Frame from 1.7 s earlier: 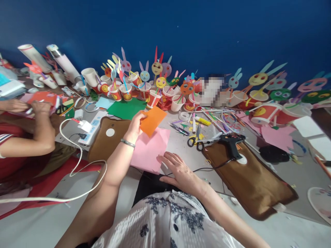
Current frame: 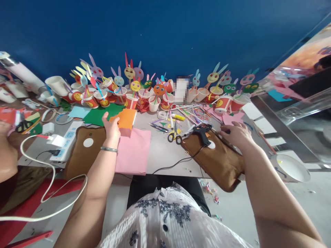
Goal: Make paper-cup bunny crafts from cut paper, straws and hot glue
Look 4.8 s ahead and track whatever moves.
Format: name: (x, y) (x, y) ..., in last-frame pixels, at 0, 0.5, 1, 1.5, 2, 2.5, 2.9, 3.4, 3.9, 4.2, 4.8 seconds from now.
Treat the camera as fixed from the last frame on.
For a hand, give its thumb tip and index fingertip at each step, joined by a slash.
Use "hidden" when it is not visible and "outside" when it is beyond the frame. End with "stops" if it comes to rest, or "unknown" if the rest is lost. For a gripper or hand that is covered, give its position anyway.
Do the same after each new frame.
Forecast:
orange paper sheet: (125, 121) (130, 124) (125, 120) (119, 115) stops
small pink paper piece: (232, 120) (232, 119) (158, 143) (161, 153) (165, 143) (163, 140) (153, 139) stops
clear tape roll: (162, 115) (162, 115) (162, 115) (162, 115) (162, 115) (162, 115) (164, 119) (160, 143) (159, 145) stops
left hand: (118, 118)/(108, 112) (122, 122)/(116, 111) unknown
right hand: (218, 130)/(220, 129) (221, 127)/(223, 120) (167, 168)/(159, 155) (168, 175)/(163, 168) (175, 153)/(172, 153) (166, 119)/(165, 117) (163, 120)/(164, 119) (161, 147)/(159, 143) (161, 150)/(159, 137) (167, 145)/(162, 139) (166, 143)/(163, 143)

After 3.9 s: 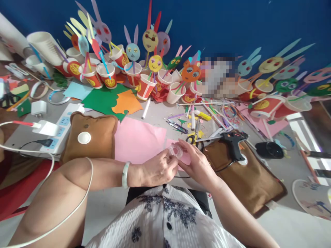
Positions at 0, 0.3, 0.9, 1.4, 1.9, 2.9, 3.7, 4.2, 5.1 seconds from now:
left hand: (173, 169)/(174, 162) (171, 162)/(176, 156) (170, 161)/(174, 158) (171, 160)/(175, 156) (175, 174)/(169, 172) (166, 168)/(168, 165) (166, 168)/(168, 165) (167, 168)/(169, 163) (170, 167)/(169, 165)
right hand: (177, 157)/(177, 140) (185, 152)/(179, 143) (184, 147)/(178, 147) (180, 158)/(178, 146) (176, 154)/(179, 144) (177, 153)/(176, 143) (180, 157)/(184, 151) (174, 153)/(182, 144) (175, 154)/(182, 144)

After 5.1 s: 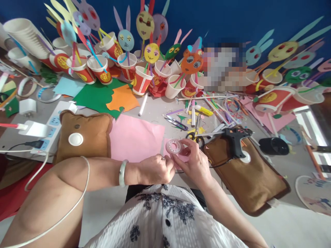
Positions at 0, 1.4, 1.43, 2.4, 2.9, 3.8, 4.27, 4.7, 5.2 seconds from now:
right hand: (174, 153)/(181, 141) (206, 158)/(213, 156) (206, 158)/(213, 156) (191, 151)/(187, 149) (188, 150)/(183, 149) (178, 154)/(178, 144) stops

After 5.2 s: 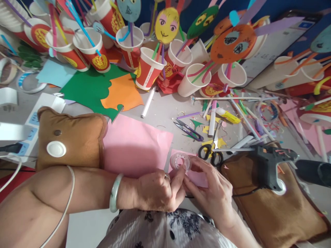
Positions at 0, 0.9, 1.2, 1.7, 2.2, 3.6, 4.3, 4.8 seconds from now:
clear tape roll: (180, 163) (178, 165) (176, 166) (175, 167) (176, 167) (176, 167) (177, 166) (179, 166)
white marker pen: (212, 121) (212, 121) (212, 121) (212, 121) (223, 115) (218, 215) (198, 212) (192, 201)
purple marker cap: (214, 104) (214, 104) (214, 104) hidden hidden (206, 187) (214, 203) (213, 206)
left hand: (175, 187)/(176, 179) (174, 186)/(180, 177) (168, 184)/(173, 181) (179, 193)/(177, 180) (178, 195)/(176, 180) (183, 212)/(180, 178) (184, 200)/(176, 180) (182, 198)/(177, 178)
right hand: (186, 172)/(190, 159) (204, 178)/(201, 166) (222, 127)/(223, 127) (214, 121)/(218, 124) (215, 107)/(216, 108) (201, 196)/(205, 196) (200, 200)/(217, 218) (205, 204)/(217, 216)

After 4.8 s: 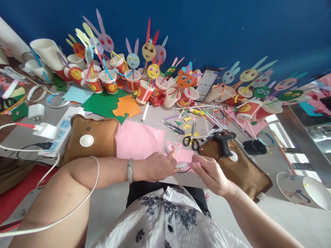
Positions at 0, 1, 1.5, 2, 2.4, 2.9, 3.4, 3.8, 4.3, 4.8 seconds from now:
white marker pen: (183, 165) (183, 165) (185, 165) (180, 164) (189, 167) (190, 177) (253, 174) (213, 156) (181, 135) (191, 126)
purple marker cap: (195, 165) hidden hidden (176, 153) (176, 156) (180, 173) (169, 146) (162, 128) (160, 123) (160, 123)
left hand: (178, 171)/(172, 163) (172, 168)/(174, 167) (180, 171)/(175, 161) (186, 169)/(181, 170) (187, 164)/(182, 162) (183, 180)/(174, 173) (180, 169)/(171, 174) (169, 134)/(167, 125) (169, 158)/(172, 155) (167, 159)/(173, 154)
right hand: (190, 162)/(199, 172) (193, 165)/(199, 173) (194, 163)/(199, 173) (181, 177)/(179, 162) (197, 173)/(192, 173) (192, 179)/(195, 180) (252, 182)/(256, 182) (200, 157)/(201, 158) (179, 142)/(182, 144) (186, 131)/(195, 137)

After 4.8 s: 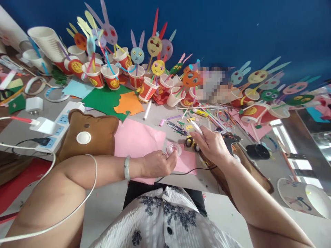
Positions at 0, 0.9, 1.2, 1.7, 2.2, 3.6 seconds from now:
white marker pen: (197, 128) (175, 132) (172, 135) (171, 135) (175, 131) (195, 147)
right hand: (190, 132)/(199, 139) (172, 130)/(175, 135) (169, 133)/(172, 138) (168, 133)/(173, 138) (172, 130)/(178, 136) (191, 145)/(191, 147)

